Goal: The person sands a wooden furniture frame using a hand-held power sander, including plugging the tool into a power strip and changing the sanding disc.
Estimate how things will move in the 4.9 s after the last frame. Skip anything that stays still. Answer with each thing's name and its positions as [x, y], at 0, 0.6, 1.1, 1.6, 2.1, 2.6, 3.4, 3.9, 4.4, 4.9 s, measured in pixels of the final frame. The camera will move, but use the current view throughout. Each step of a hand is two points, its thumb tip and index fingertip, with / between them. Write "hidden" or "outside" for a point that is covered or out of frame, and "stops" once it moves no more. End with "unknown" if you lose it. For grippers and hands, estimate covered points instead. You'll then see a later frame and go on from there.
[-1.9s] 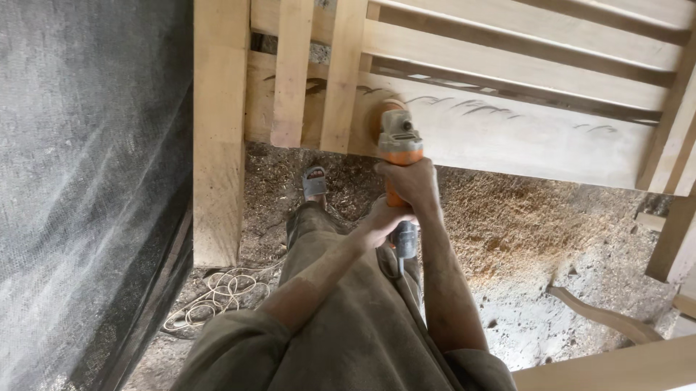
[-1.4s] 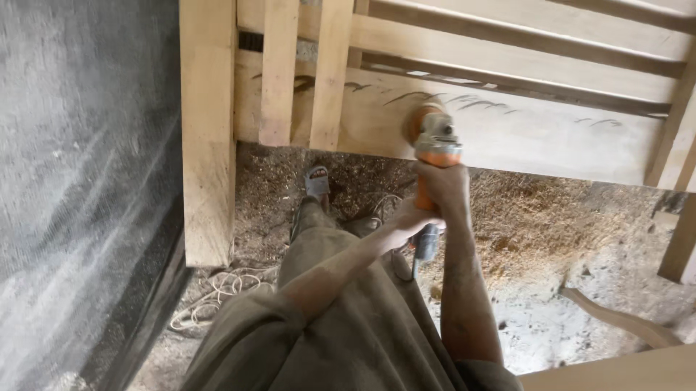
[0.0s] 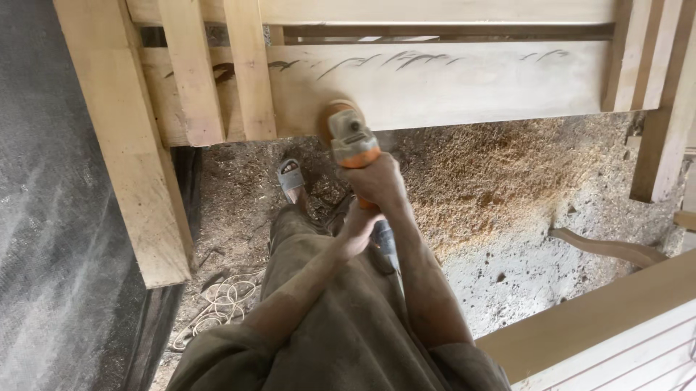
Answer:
orange and grey power sander: [361, 167] [461, 148] [357, 164] [320, 170] [316, 164] [314, 152] [381, 169] [313, 161] [315, 133] [316, 150]
left hand: [394, 206]/[393, 197] [469, 202]/[467, 192] [371, 217]/[371, 202] [338, 226]/[339, 214] [334, 220]/[336, 210] [334, 210]/[337, 199] [382, 226]/[381, 219] [333, 216]/[334, 208] [339, 189]/[340, 179] [341, 205]/[341, 198]
right hand: [343, 172]/[357, 170] [440, 152]/[448, 148] [334, 163]/[348, 164] [292, 167]/[307, 171] [291, 165]/[306, 167] [290, 150]/[306, 155] [353, 165]/[370, 167] [287, 157]/[302, 162] [292, 133]/[308, 138] [295, 152]/[312, 155]

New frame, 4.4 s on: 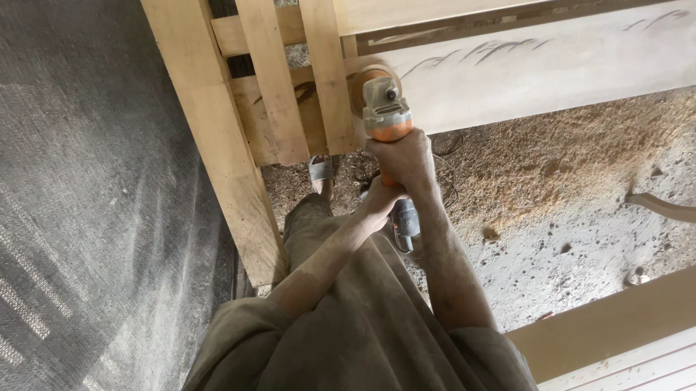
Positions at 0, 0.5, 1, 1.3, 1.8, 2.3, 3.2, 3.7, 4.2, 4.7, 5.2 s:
orange and grey power sander: [390, 141] [391, 156] [393, 178] [402, 182] [423, 173] [478, 168] [433, 160] [567, 133] [656, 106] [689, 105] [553, 115]
left hand: [416, 193]/[414, 181] [416, 207]/[414, 198] [416, 225]/[415, 207] [426, 227]/[425, 214] [440, 218]/[437, 207] [495, 218]/[489, 213] [452, 201]/[453, 191] [581, 182]/[577, 179] [670, 159]/[658, 159] [694, 161]/[682, 158] [579, 164]/[570, 153]
right hand: [372, 147]/[386, 148] [375, 163]/[389, 164] [376, 182]/[390, 181] [390, 187]/[400, 183] [406, 175]/[417, 174] [463, 166]/[474, 168] [422, 165]/[434, 166] [549, 134]/[557, 137] [647, 109]/[655, 102] [666, 108]/[677, 102] [537, 117]/[547, 115]

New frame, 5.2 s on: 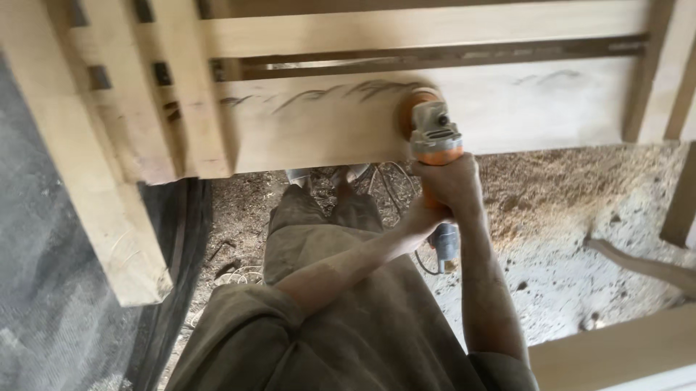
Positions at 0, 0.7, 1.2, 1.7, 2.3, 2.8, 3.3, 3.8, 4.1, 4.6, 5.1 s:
orange and grey power sander: [438, 164] [316, 137] [364, 163] [301, 168] [300, 169] [437, 151] [390, 140] [297, 131] [358, 132] [305, 130] [394, 124]
left hand: [462, 216]/[458, 203] [361, 184]/[361, 174] [391, 217]/[390, 207] [342, 217]/[343, 205] [339, 218]/[342, 207] [453, 210]/[450, 204] [401, 205]/[401, 195] [338, 182]/[339, 167] [386, 192]/[387, 177] [340, 186]/[342, 173] [426, 183]/[424, 167]
right hand: [417, 165]/[432, 163] [299, 153]/[314, 147] [336, 175]/[352, 166] [277, 182]/[289, 176] [275, 182]/[292, 177] [409, 157]/[422, 147] [365, 147]/[377, 141] [281, 146]/[297, 140] [335, 145]/[351, 137] [286, 142]/[300, 135] [372, 141]/[386, 132]

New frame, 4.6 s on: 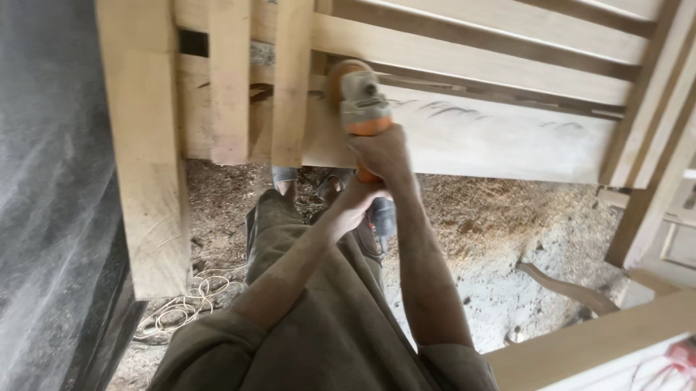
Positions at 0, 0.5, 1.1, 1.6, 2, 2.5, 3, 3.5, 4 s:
orange and grey power sander: [371, 135] [446, 143] [519, 161] [397, 135] [430, 149] [452, 146] [378, 139] [380, 138] [395, 141]
left hand: [398, 192]/[396, 180] [469, 198]/[464, 185] [509, 211]/[504, 207] [414, 196]/[413, 186] [451, 206]/[448, 192] [455, 206]/[455, 195] [412, 193]/[411, 181] [407, 195]/[407, 183] [419, 199]/[419, 185]
right hand: [351, 143]/[361, 138] [426, 155]/[435, 148] [499, 154]/[504, 149] [377, 143]/[385, 137] [411, 155]/[420, 152] [432, 150]/[437, 144] [359, 150]/[371, 147] [360, 149]/[370, 145] [369, 148]/[379, 143]

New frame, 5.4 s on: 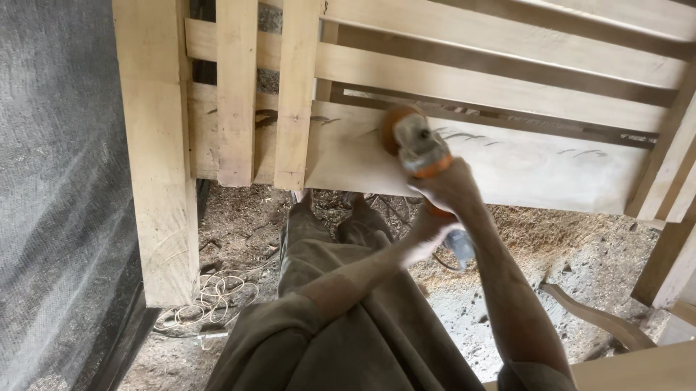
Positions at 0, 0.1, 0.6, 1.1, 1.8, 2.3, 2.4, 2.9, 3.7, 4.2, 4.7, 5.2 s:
orange and grey power sander: [433, 174] [447, 178] [397, 158] [470, 183] [526, 188] [507, 183] [480, 174] [394, 149] [537, 181] [518, 185] [396, 156] [524, 220]
left hand: [470, 219]/[465, 205] [482, 224]/[476, 209] [448, 197]/[445, 192] [503, 224]/[493, 205] [558, 234]/[550, 221] [534, 232]/[530, 218] [513, 223]/[508, 207] [439, 196]/[435, 180] [572, 231]/[564, 218] [542, 237]/[538, 225] [453, 201]/[447, 184] [559, 265]/[548, 245]
right hand: [409, 186]/[425, 175] [417, 192]/[433, 180] [389, 178]/[401, 170] [444, 196]/[456, 184] [501, 200]/[511, 190] [484, 194]/[495, 183] [458, 187]/[470, 176] [375, 169]/[386, 154] [512, 193]/[522, 183] [495, 194]/[502, 183] [386, 177]/[396, 161] [499, 229]/[510, 217]

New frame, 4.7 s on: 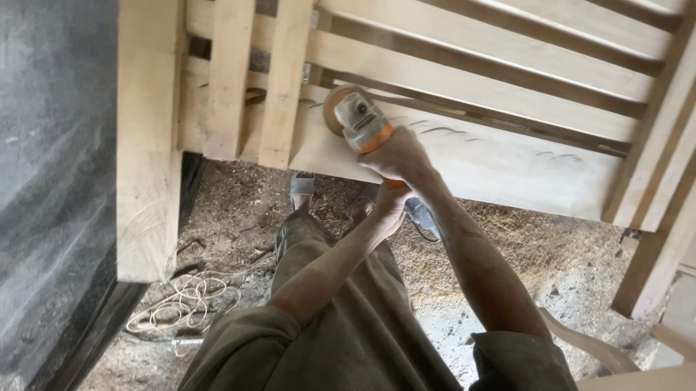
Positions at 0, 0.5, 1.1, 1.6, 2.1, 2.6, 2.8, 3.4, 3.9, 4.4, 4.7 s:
orange and grey power sander: [378, 147] [502, 222] [419, 188] [446, 209] [542, 215] [511, 193] [481, 185] [549, 203] [564, 202] [569, 199] [555, 195]
left hand: [431, 193]/[427, 178] [534, 267]/[524, 248] [455, 231]/[454, 217] [476, 257]/[472, 245] [537, 261]/[532, 258] [488, 242]/[489, 234] [482, 237]/[485, 228] [550, 257]/[550, 248] [551, 254]/[553, 245] [552, 251]/[554, 244] [546, 248]/[546, 240]
right hand: [367, 166]/[378, 152] [478, 230]/[489, 220] [400, 200]/[410, 192] [432, 217]/[441, 215] [535, 219]/[538, 222] [509, 198]/[508, 195] [475, 187]/[481, 192] [546, 208]/[546, 213] [571, 195]/[568, 216] [582, 200]/[578, 209] [564, 199]/[562, 209]

